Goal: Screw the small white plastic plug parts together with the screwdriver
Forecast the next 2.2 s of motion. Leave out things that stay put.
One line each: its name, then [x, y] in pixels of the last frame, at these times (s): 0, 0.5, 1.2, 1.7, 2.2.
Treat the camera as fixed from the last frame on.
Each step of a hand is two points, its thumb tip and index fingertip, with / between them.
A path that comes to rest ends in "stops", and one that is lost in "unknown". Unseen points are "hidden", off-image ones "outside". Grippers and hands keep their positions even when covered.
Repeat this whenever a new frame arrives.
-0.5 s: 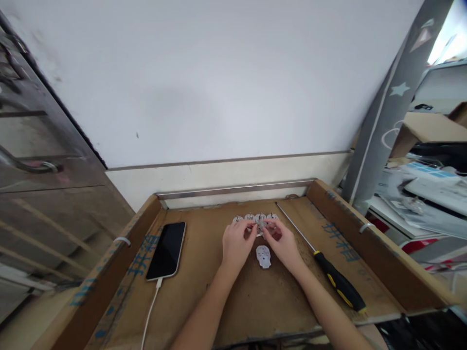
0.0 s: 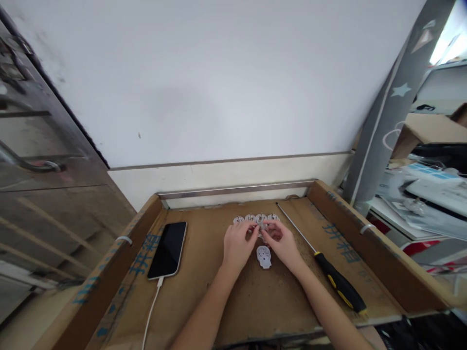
white plastic plug housing: [261, 229] [268, 229] [269, 223] [264, 221] [263, 226]
small dark metal plug insert: hidden hidden [255, 237] [247, 226] [251, 227]
left hand: [256, 228]/[257, 227] [257, 232]/[259, 228] [260, 237]/[262, 236] [253, 224]/[255, 219] [255, 226]/[257, 223]
right hand: [262, 229]/[262, 224] [275, 220]/[275, 215] [275, 221]/[273, 212] [268, 228]/[268, 214] [263, 233]/[263, 216]

